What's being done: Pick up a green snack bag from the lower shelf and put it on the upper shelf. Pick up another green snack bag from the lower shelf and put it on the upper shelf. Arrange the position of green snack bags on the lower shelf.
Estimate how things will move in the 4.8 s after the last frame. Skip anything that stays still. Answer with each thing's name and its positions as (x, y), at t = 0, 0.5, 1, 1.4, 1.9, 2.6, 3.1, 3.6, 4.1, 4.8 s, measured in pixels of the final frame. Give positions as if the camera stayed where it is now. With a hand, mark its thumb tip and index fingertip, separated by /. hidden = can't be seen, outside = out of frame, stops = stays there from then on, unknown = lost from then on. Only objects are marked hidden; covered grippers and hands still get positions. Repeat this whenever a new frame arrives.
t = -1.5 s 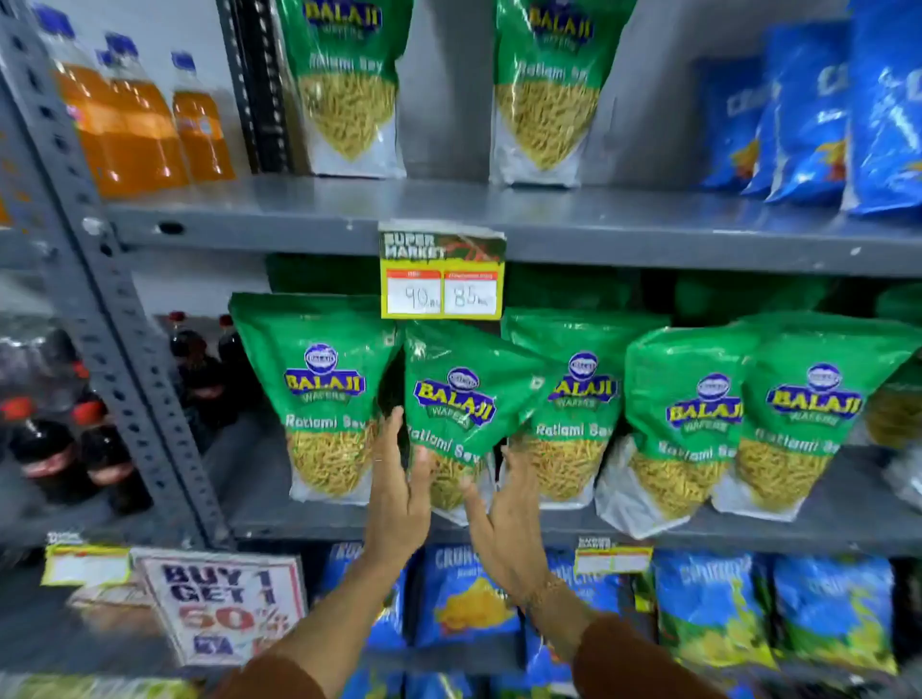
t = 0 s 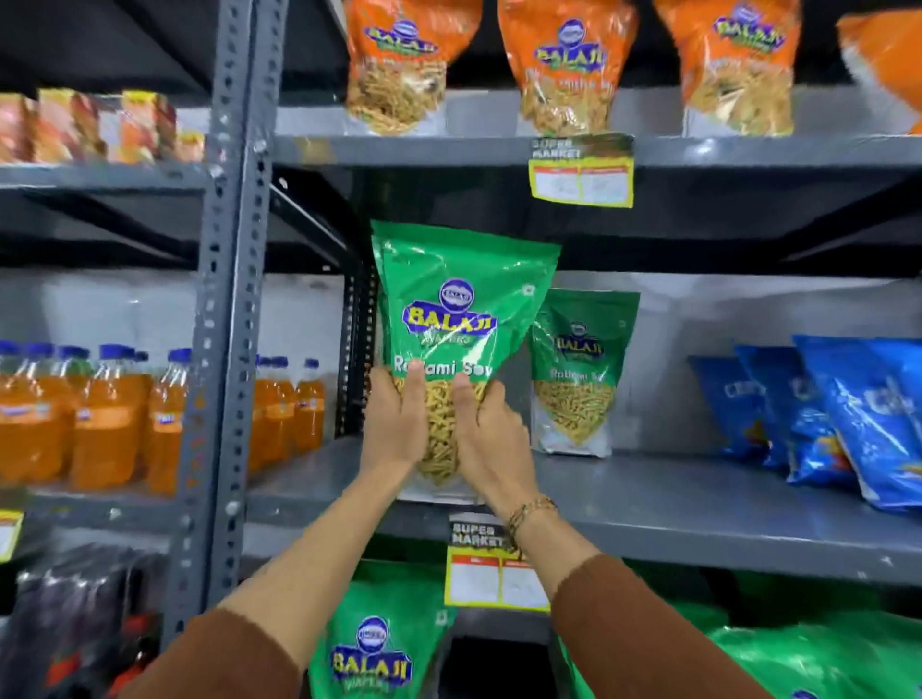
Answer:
green Balaji snack bag: (449, 353) (446, 365) (432, 373) stops
green Balaji snack bag: (778, 669) (778, 669) (778, 669) outside outside (719, 371) (669, 373) (644, 465) stops
green Balaji snack bag: (375, 656) (375, 656) (375, 656) (375, 656) (375, 656) (375, 656) (375, 656) (371, 688) stops
left hand: (420, 358)/(408, 364) (420, 366)/(412, 376) outside/(624, 666) outside outside (658, 395)/(660, 417) (635, 404)/(604, 390) (337, 691)/(307, 678) outside/(323, 693) outside
right hand: (458, 376)/(467, 402) (451, 383)/(461, 399) outside/(793, 681) outside outside (740, 389)/(738, 406) (706, 403)/(703, 399) outside/(432, 676) outside/(403, 689) outside

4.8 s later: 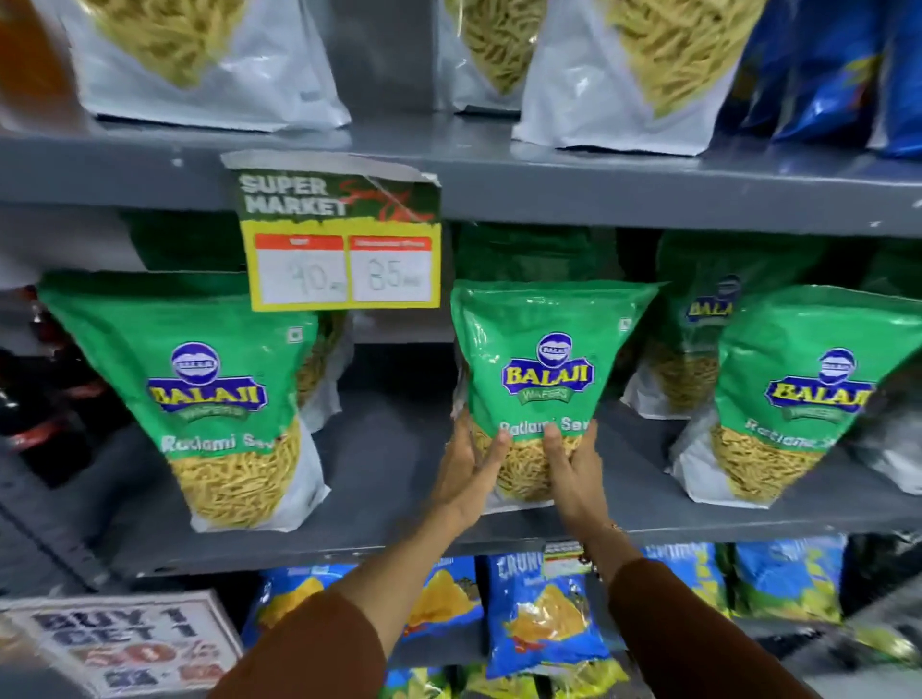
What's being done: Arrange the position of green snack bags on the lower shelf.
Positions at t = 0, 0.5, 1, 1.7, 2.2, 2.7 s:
green Balaji snack bag: (543, 393) (548, 394) (498, 407) stops
green Balaji snack bag: (896, 432) (896, 432) (896, 432) (896, 432) (896, 432) (906, 393)
left hand: (518, 430)/(493, 398) (522, 427)/(485, 395) (759, 427)/(692, 387) (755, 431)/(728, 408) outside outside/(917, 413)
right hand: (540, 424)/(563, 403) (561, 433)/(571, 403) (802, 438)/(835, 416) (816, 436)/(801, 404) outside outside

